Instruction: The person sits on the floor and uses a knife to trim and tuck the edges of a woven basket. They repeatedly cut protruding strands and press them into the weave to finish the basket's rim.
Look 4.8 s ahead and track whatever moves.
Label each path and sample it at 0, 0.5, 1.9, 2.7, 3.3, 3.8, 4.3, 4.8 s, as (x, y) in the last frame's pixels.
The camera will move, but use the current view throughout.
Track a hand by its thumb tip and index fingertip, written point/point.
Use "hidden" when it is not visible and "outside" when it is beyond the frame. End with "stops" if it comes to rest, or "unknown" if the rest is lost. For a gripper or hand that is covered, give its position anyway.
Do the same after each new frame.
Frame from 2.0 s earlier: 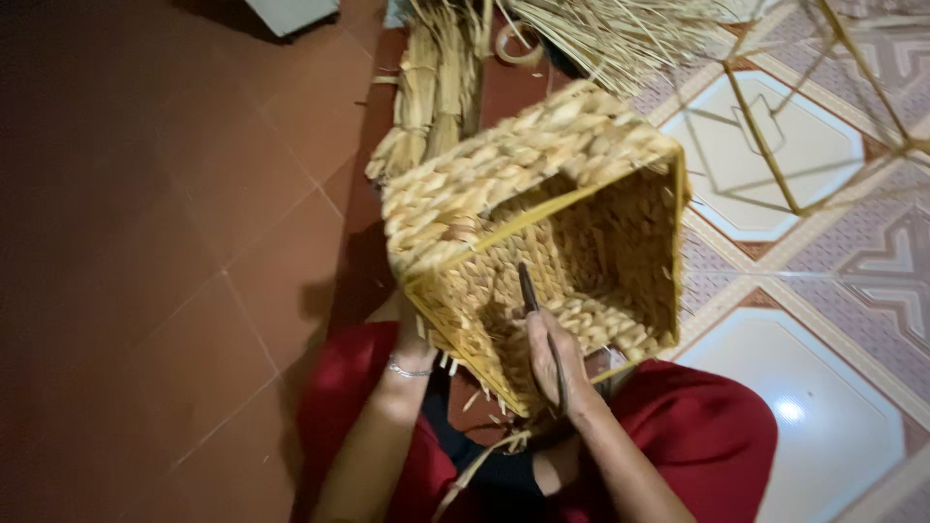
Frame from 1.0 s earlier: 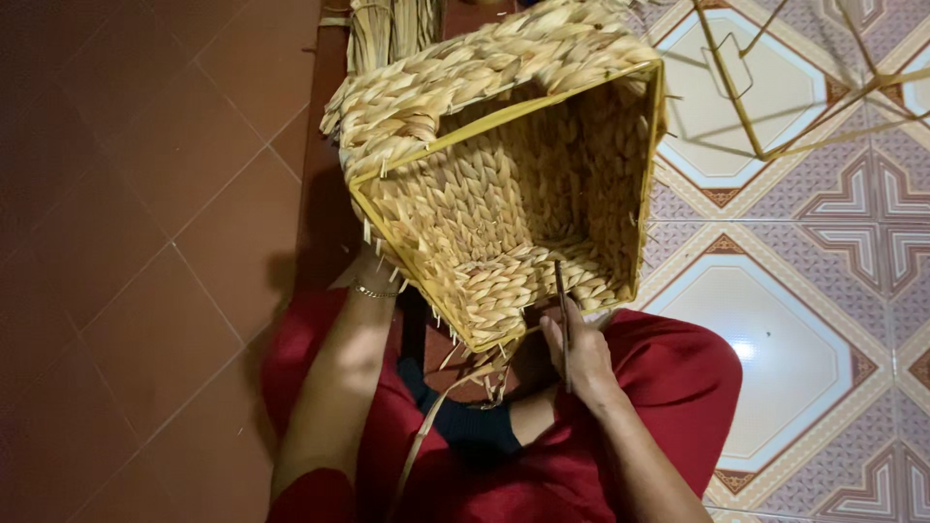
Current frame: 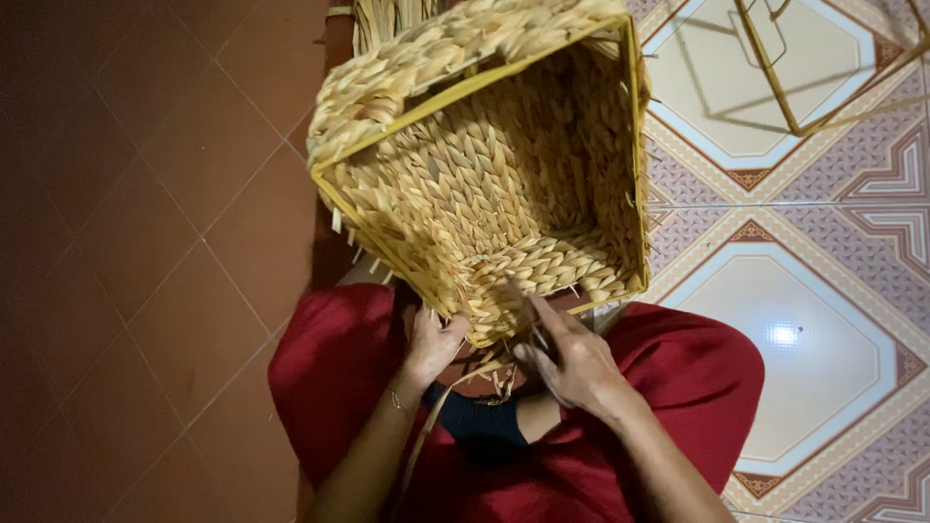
woven rectangular basket: (487, 167) (498, 170) (501, 169) (506, 167) (508, 157) stops
large dark metal scissors: (538, 327) (509, 328) (483, 327) (497, 325) (488, 325) (491, 323) (474, 315) (473, 316)
right hand: (523, 347)/(535, 289) (504, 341)/(499, 309) (487, 338)/(499, 344) (488, 337)/(476, 308) (480, 336)/(475, 302) (481, 314)/(477, 306) (456, 305)/(459, 277) (461, 307)/(462, 284)

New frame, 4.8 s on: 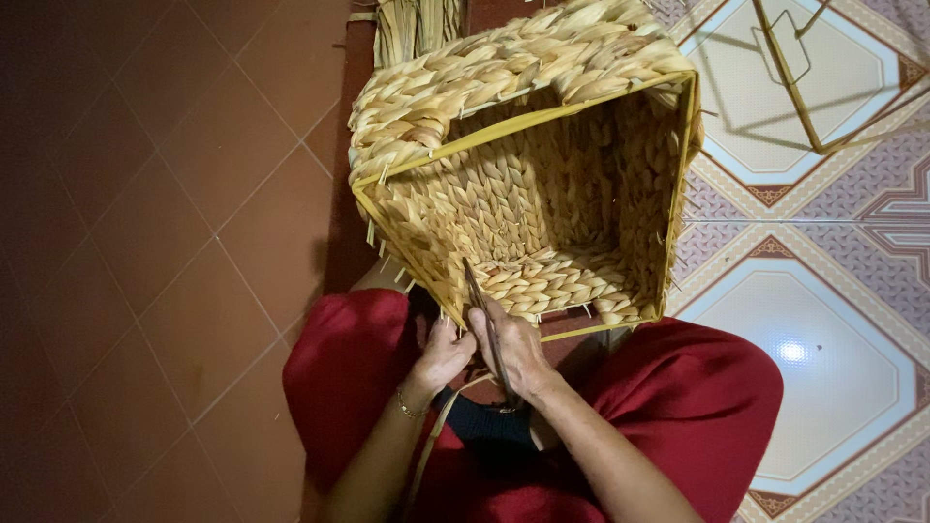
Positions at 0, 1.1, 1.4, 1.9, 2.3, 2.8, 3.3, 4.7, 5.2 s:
woven rectangular basket: (530, 167) (533, 186) (554, 172) (559, 174) (549, 163) (535, 168) (542, 173) (549, 152) (543, 141)
large dark metal scissors: (487, 323) (587, 325) (595, 313) (601, 293) (601, 279) (609, 296) (645, 298) (612, 306) (605, 304)
left hand: (472, 332)/(476, 296) (483, 319)/(475, 282) (389, 218)/(356, 165) (427, 117)/(393, 38) (391, 101)/(393, 37) (390, 74)/(398, 30) (381, 99)/(387, 73) (419, 101)/(388, 27) (428, 176)/(354, 116)
right hand: (475, 313)/(477, 291) (574, 325)/(586, 310) (584, 314)/(596, 298) (582, 294)/(589, 294) (588, 281)/(579, 282) (594, 300)/(595, 287) (620, 293)/(616, 289) (588, 308)/(585, 297) (583, 303)/(579, 295)

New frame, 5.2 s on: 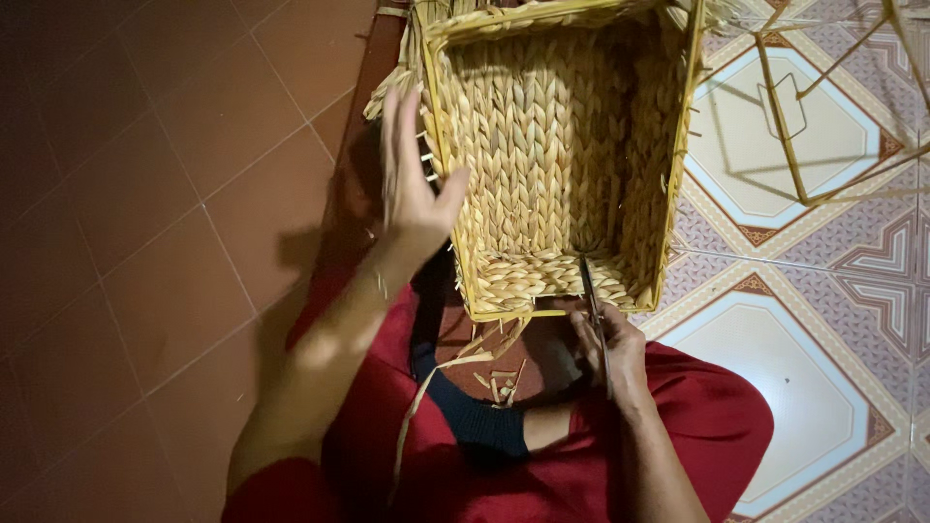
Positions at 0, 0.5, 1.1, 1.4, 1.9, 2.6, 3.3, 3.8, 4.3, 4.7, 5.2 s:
large dark metal scissors: (596, 320) (599, 297) (577, 341) (529, 359) (518, 352) (516, 346) (515, 346) (518, 348) (515, 349) (534, 363) (510, 352)
left hand: (459, 165)/(408, 94) (475, 298)/(474, 281) (490, 282)/(488, 282) (486, 279)/(482, 279) (486, 283)/(481, 281) (473, 280)/(470, 275) (474, 281)/(469, 278) (470, 280)/(467, 277) (475, 287)/(473, 277) (490, 280)/(485, 280) (485, 283)/(480, 281)
right hand: (575, 316)/(572, 308) (579, 295)/(584, 294) (581, 337)/(558, 327) (549, 335)/(504, 350) (543, 320)/(488, 343) (546, 316)/(488, 342) (543, 317)/(487, 339) (544, 320)/(496, 350) (546, 329)/(487, 342) (563, 340)/(504, 354) (536, 321)/(483, 346)

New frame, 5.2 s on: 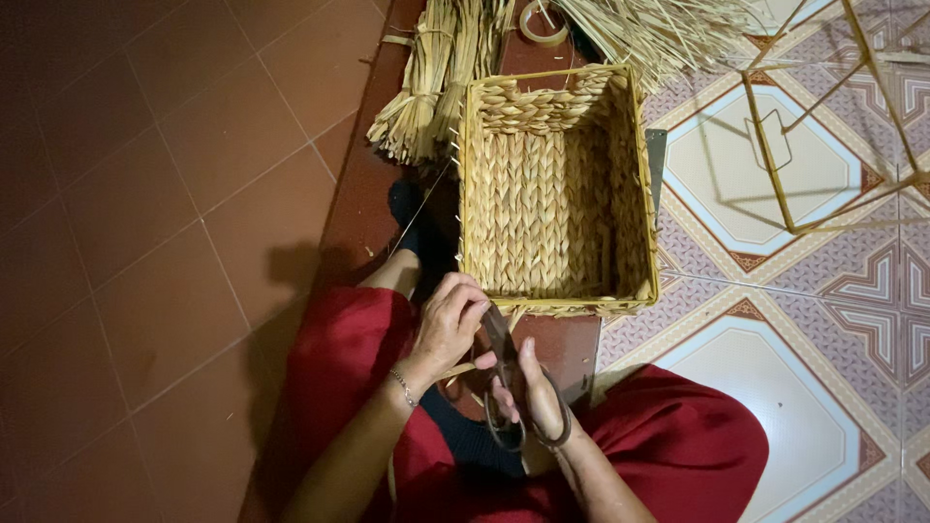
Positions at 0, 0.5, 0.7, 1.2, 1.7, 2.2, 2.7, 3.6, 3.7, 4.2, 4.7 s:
woven rectangular basket: (555, 192) (557, 190) (562, 191) (559, 190) (556, 186) (561, 195) (570, 211) (553, 189) stops
large dark metal scissors: (509, 370) (505, 366) (500, 368) (496, 361) (643, 366) (676, 359) (693, 319) (701, 301) (695, 285) (647, 257) (650, 251)
left hand: (484, 302)/(479, 300) (482, 302)/(480, 300) (483, 301)/(481, 299) (479, 300)/(476, 297) (501, 302)/(486, 270) (523, 242)/(520, 247) (517, 168)/(514, 158) (591, 161)/(589, 170) (588, 163)/(583, 170) (601, 177)/(596, 175) (603, 184)/(603, 180)
right hand: (535, 340)/(482, 364) (526, 338)/(481, 366) (517, 341)/(480, 368) (518, 335)/(476, 363) (666, 354)/(622, 342) (659, 335)/(670, 324) (660, 305)/(673, 287) (660, 293)/(704, 239) (652, 294)/(701, 234) (628, 277)/(649, 218) (602, 266)/(656, 202)

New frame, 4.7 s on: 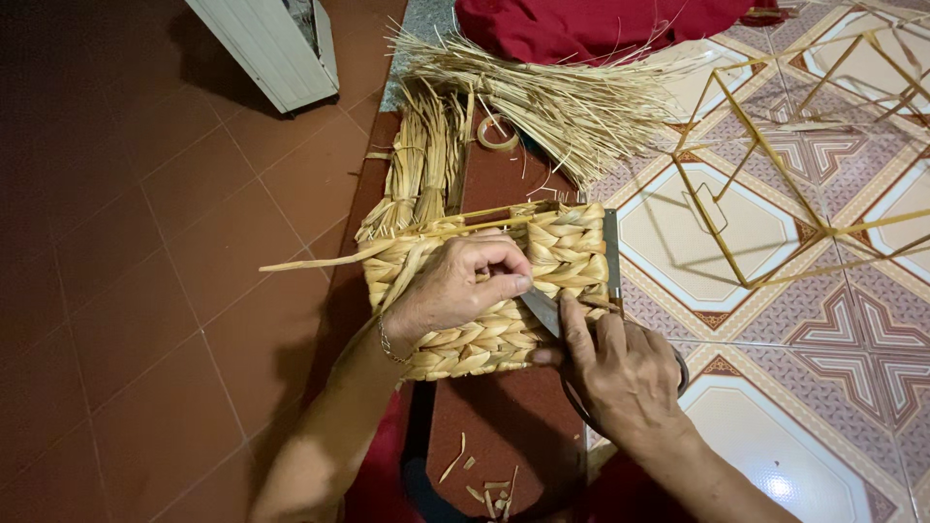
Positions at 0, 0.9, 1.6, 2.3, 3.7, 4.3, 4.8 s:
woven rectangular basket: (487, 292) (487, 293) (479, 277) (484, 279) (487, 275) (478, 268) (470, 273)
large dark metal scissors: (577, 334) (569, 334) (631, 341) (649, 345) (581, 334) (581, 326) (576, 348)
left hand: (524, 284)/(525, 281) (513, 270)/(514, 273) (480, 270)/(496, 272) (441, 335)/(444, 332) (419, 292)/(428, 289) (479, 323)/(488, 308) (488, 321)/(484, 313)
right hand: (542, 352)/(571, 293) (547, 361)/(562, 281) (605, 328)/(605, 313) (610, 340)/(638, 309) (566, 354)/(574, 295) (562, 338)/(570, 292) (560, 376)/(565, 312)

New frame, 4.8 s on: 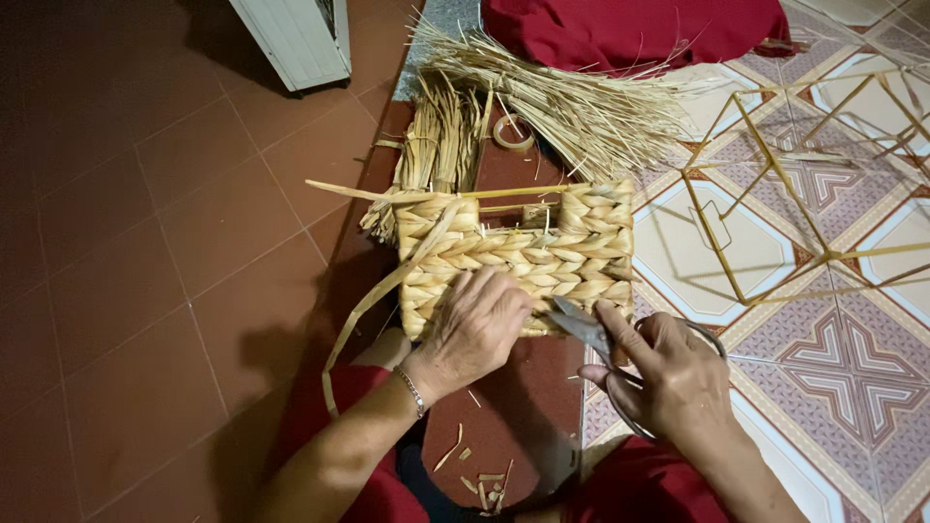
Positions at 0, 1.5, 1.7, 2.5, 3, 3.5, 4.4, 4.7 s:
woven rectangular basket: (514, 263) (504, 253) (505, 256) (508, 257) (507, 261) (506, 262) (503, 309) (502, 310)
large dark metal scissors: (607, 344) (664, 344) (659, 322) (654, 318) (647, 316) (632, 316) (603, 416) (599, 416)
left hand: (527, 310)/(524, 302) (511, 314)/(499, 315) (512, 317)/(498, 318) (611, 272)/(609, 267) (588, 255)/(585, 254) (593, 260)/(591, 260) (565, 282)/(578, 260) (566, 293)/(575, 278)
right hand: (588, 370)/(601, 309) (633, 358)/(668, 309) (632, 336)/(666, 287) (629, 345)/(663, 284) (615, 348)/(651, 288) (605, 345)/(636, 277) (585, 409)/(611, 369) (582, 412)/(609, 370)

